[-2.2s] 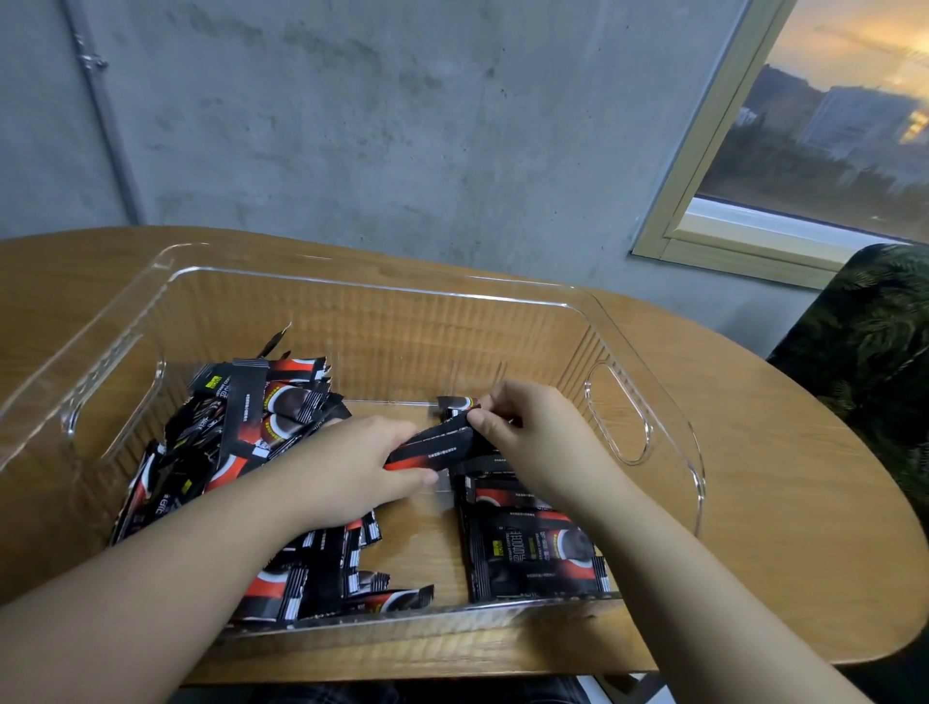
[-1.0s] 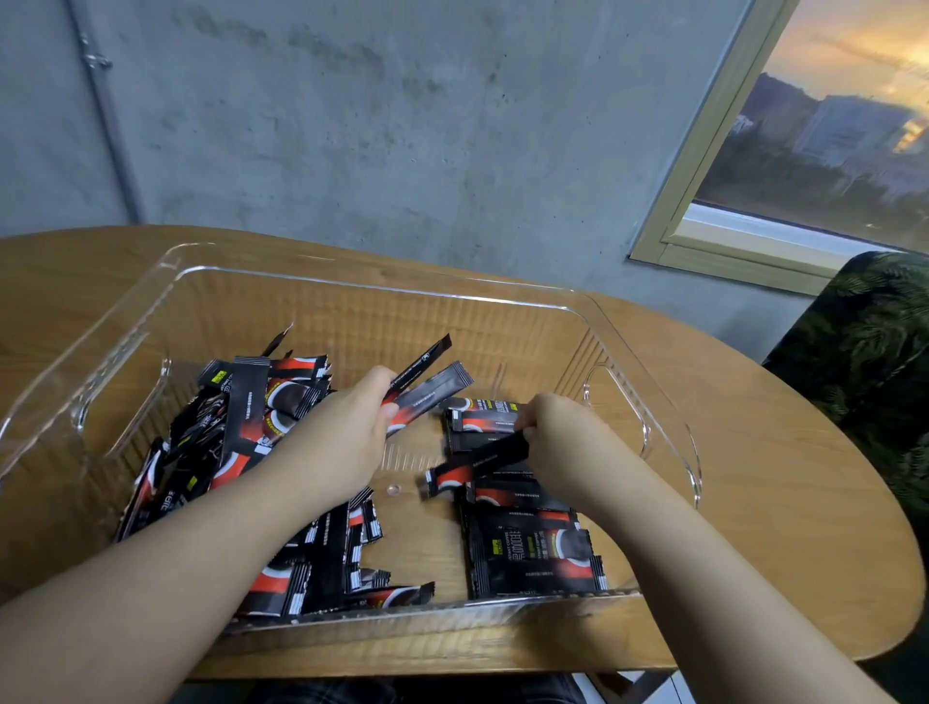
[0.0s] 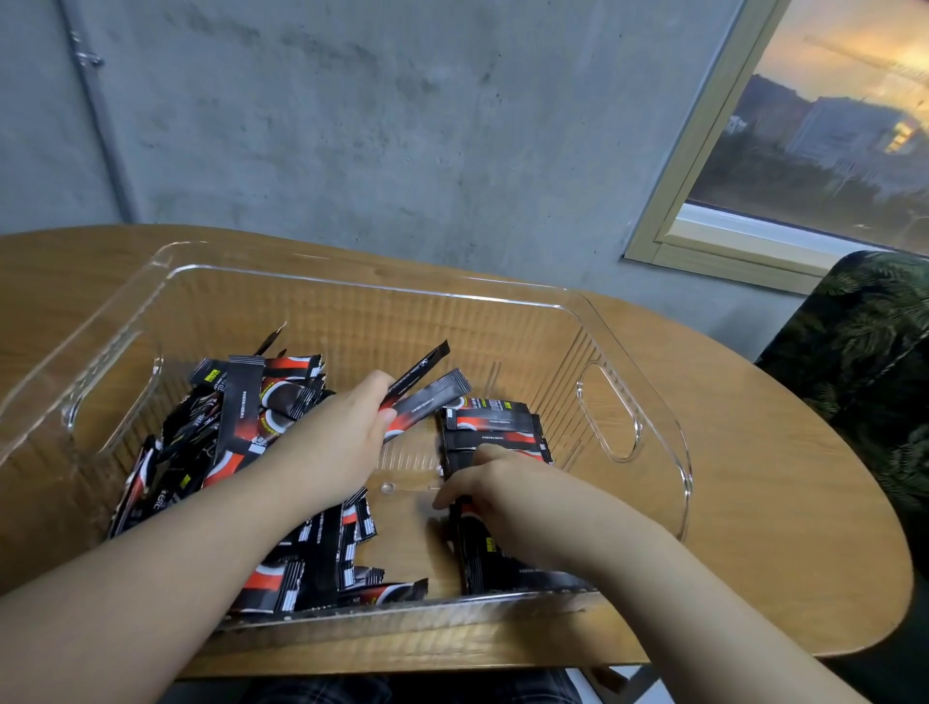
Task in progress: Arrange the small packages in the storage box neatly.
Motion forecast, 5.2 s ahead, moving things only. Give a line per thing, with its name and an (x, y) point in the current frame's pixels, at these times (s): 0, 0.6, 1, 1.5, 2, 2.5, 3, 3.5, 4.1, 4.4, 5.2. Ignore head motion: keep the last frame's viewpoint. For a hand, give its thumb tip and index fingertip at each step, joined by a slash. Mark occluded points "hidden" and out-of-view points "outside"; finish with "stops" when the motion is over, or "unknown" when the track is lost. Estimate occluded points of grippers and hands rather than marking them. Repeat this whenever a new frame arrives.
black and red coffee stick packet: (467, 508) (497, 507) (503, 517) (507, 507) (513, 517) stops
black and red coffee stick packet: (425, 401) (426, 402) (427, 402) (427, 403) (432, 407) (457, 452) (514, 536) (530, 573) stops
black and red coffee stick packet: (414, 375) (415, 375) (416, 373) (416, 374) (420, 378) (435, 385) (431, 390) (438, 411) (489, 454) (527, 533) (524, 545)
left hand: (394, 405)/(392, 402) (394, 405)/(389, 406) (393, 406)/(393, 403) (394, 406)/(392, 405) (400, 410)/(395, 411) (418, 409)/(425, 424) (411, 409)/(409, 432) (420, 423)/(411, 447) (430, 452)/(430, 456) (418, 445)/(424, 454) (429, 476)/(425, 481)
right hand: (475, 499)/(419, 489) (506, 500)/(490, 480) (503, 516)/(499, 489) (526, 492)/(514, 480) (515, 481)/(499, 444) (482, 429)/(480, 440) (544, 500)/(537, 510) (510, 515)/(508, 514) (506, 425)/(503, 440) (526, 500)/(517, 502) (507, 499)/(500, 478)

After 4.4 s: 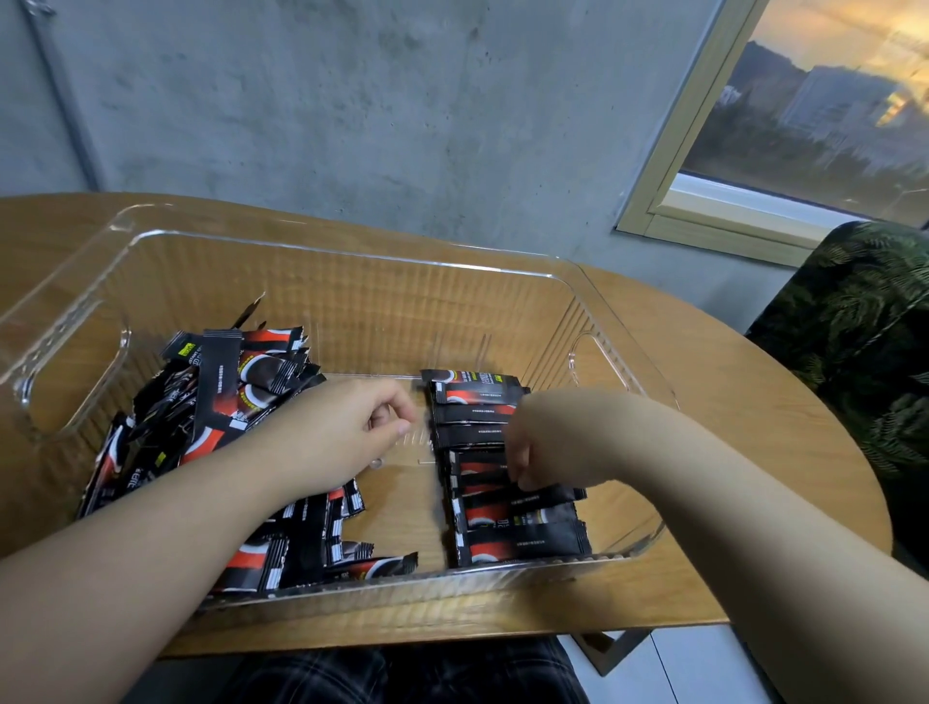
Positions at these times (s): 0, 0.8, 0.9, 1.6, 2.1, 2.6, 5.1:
left hand: (407, 419)/(413, 428) (418, 450)/(415, 456) (418, 451)/(415, 455) (413, 445)/(411, 452) (418, 449)/(416, 458) (437, 475)/(462, 473) (428, 482)/(426, 489)
right hand: (518, 472)/(509, 475) (498, 472)/(491, 451) (499, 473)/(494, 452) (530, 440)/(508, 441) (540, 442)/(515, 437) (536, 438)/(510, 433) (519, 503)/(494, 491)

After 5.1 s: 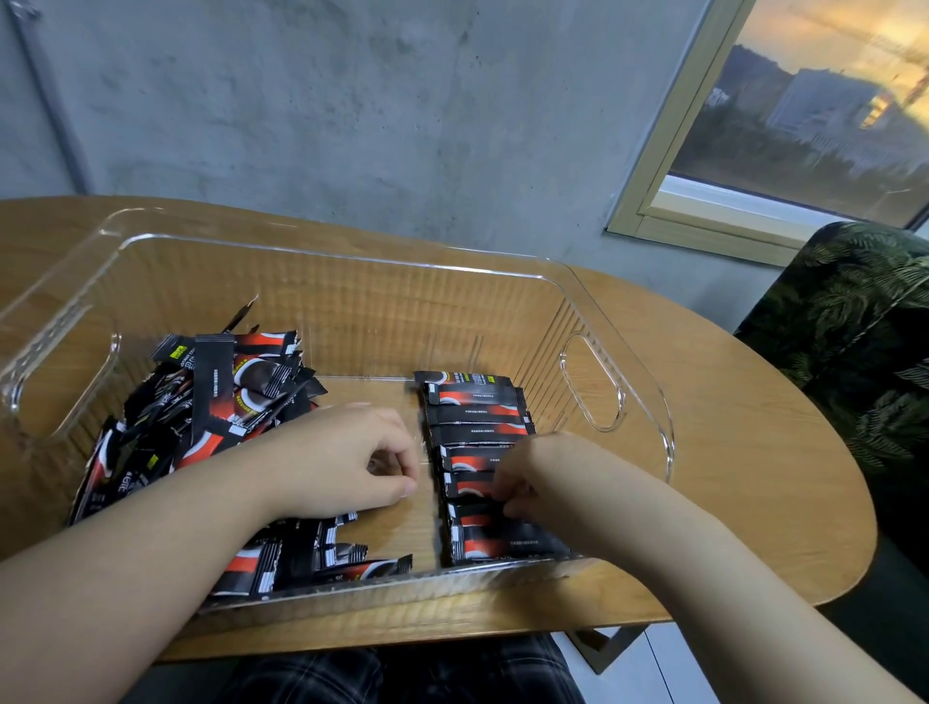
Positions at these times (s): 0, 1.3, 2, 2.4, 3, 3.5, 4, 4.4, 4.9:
black coffee stick packet with yellow label: (360, 570) (360, 570) (360, 570) (360, 570) (345, 556) (441, 410) (428, 376) (445, 374) (445, 374)
left hand: (421, 483)/(419, 490) (419, 482)/(418, 488) (419, 484)/(416, 488) (410, 447)/(420, 449) (382, 397)/(386, 395) (394, 395)/(388, 427) (381, 369)/(382, 392) (352, 382)/(353, 375) (369, 365)/(373, 363)
right hand: (512, 503)/(487, 491) (514, 501)/(498, 495) (508, 489)/(508, 483) (479, 476)/(472, 473) (357, 539)/(350, 537) (487, 389)/(473, 401) (441, 372)/(433, 353) (396, 445)/(397, 427) (399, 418)/(397, 445)

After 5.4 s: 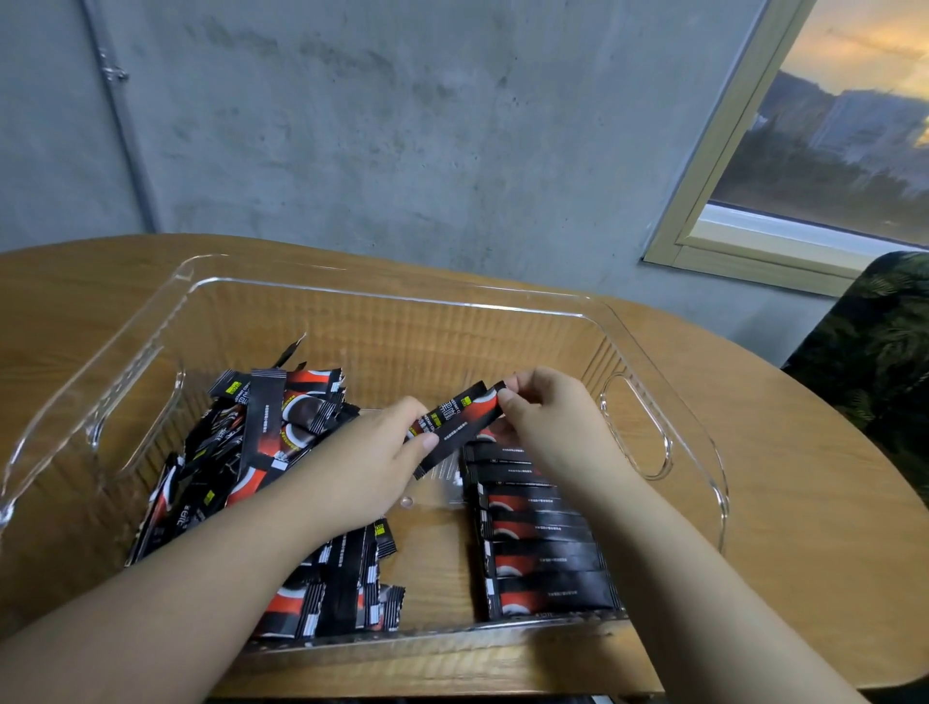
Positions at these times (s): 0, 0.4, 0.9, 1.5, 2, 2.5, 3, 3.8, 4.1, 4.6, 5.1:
black coffee stick packet with yellow label: (460, 428) (463, 405) (514, 369) (503, 415) (489, 437) hidden hidden (492, 427) (497, 428) (489, 423) (488, 423)
black coffee stick packet with yellow label: (447, 411) (436, 391) (432, 389) (432, 393) stops
left hand: (438, 429)/(438, 433) (422, 405)/(419, 415) (415, 405)/(412, 415) (414, 408)/(409, 419) (417, 411)/(413, 427) (419, 411)/(415, 428) (416, 414)/(415, 423) (419, 415)/(416, 426) (419, 412)/(416, 426) (416, 411)/(413, 427) (414, 412)/(410, 422)
right hand: (505, 387)/(497, 397) (461, 394)/(464, 399) (523, 350)/(508, 367) (532, 396)/(526, 407) (528, 426)/(504, 384) (491, 462)/(462, 417) (465, 434)/(428, 399) (532, 436)/(504, 399) (550, 423)/(521, 405) (525, 420)/(496, 394) (473, 435)/(438, 394)

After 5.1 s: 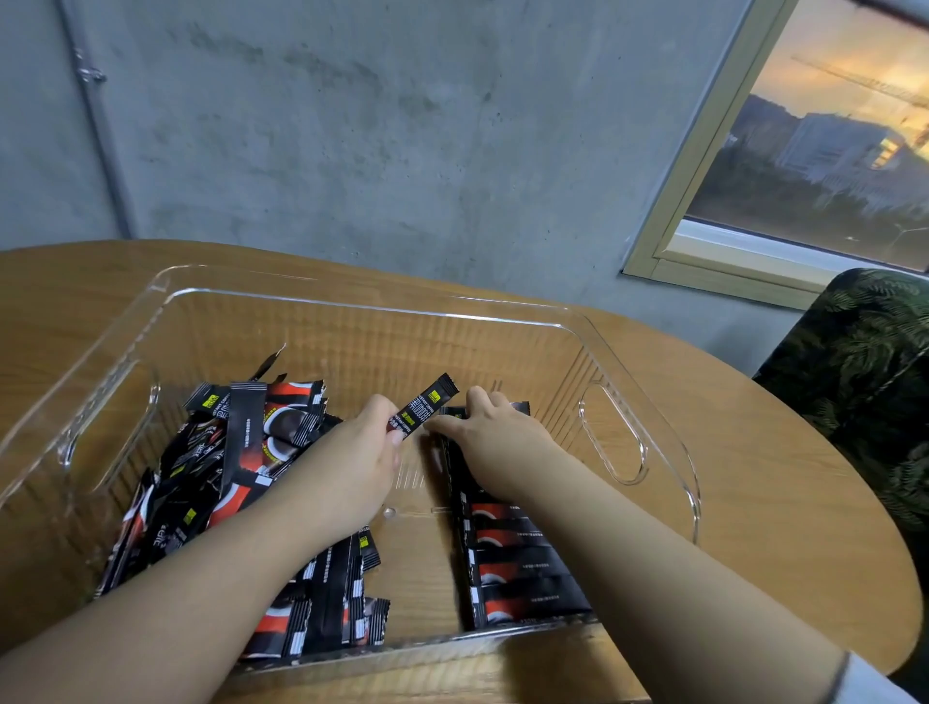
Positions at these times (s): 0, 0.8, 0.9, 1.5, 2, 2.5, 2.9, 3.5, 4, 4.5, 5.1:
black coffee stick packet with yellow label: (420, 408) (422, 410) (422, 411) (443, 417) (464, 392) (423, 471) (419, 467) (482, 462) (487, 460) stops
black coffee stick packet with yellow label: hidden hidden hidden hidden hidden hidden hidden (367, 550) (367, 550) (369, 523) (456, 436)
left hand: (400, 424)/(395, 434) (403, 422)/(400, 435) (402, 424)/(402, 434) (406, 419)/(408, 448) (424, 454)/(433, 427) (391, 451)/(397, 439) (372, 450)/(386, 438) (388, 446)/(389, 445) (374, 443)/(390, 443) (372, 423)/(379, 431) (397, 423)/(395, 421)
right hand: (458, 446)/(423, 405) (505, 436)/(473, 399) (496, 423)/(471, 383) (465, 381)/(484, 376) (456, 374)/(470, 386) (425, 472)/(445, 443) (419, 474)/(434, 443) (523, 448)/(516, 449) (440, 492)/(429, 486) (376, 564)/(395, 557) (434, 490)/(481, 503)

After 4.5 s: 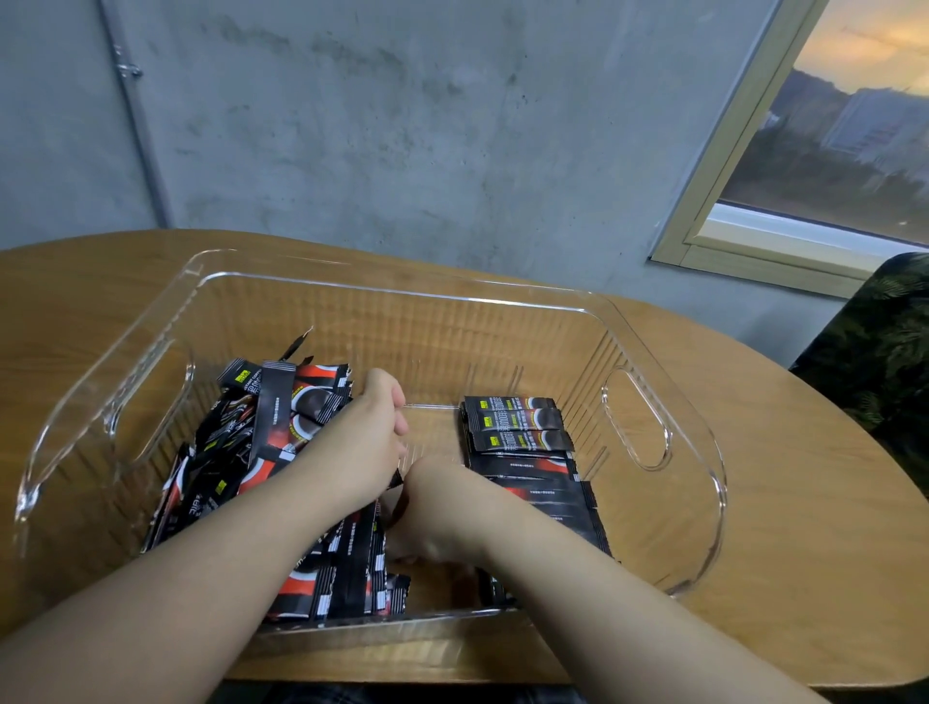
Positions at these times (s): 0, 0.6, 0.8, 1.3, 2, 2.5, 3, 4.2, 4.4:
black coffee stick packet with yellow label: (392, 501) (477, 418) (437, 407) (459, 415) (515, 470) stops
left hand: (395, 404)/(402, 413) (419, 405)/(417, 403) (442, 406)/(438, 431) (439, 412)/(439, 436) (440, 404)/(439, 416) (462, 487)/(479, 482) (463, 496)/(485, 467) (435, 509)/(399, 522) (437, 533)/(436, 502)
right hand: (398, 541)/(416, 534) (455, 471)/(501, 483) (448, 448)/(464, 469) (483, 421)/(450, 373) (568, 450)/(562, 459) (549, 455)/(550, 459) (570, 455)/(541, 453) (473, 388)/(458, 377) (477, 383)/(465, 373)

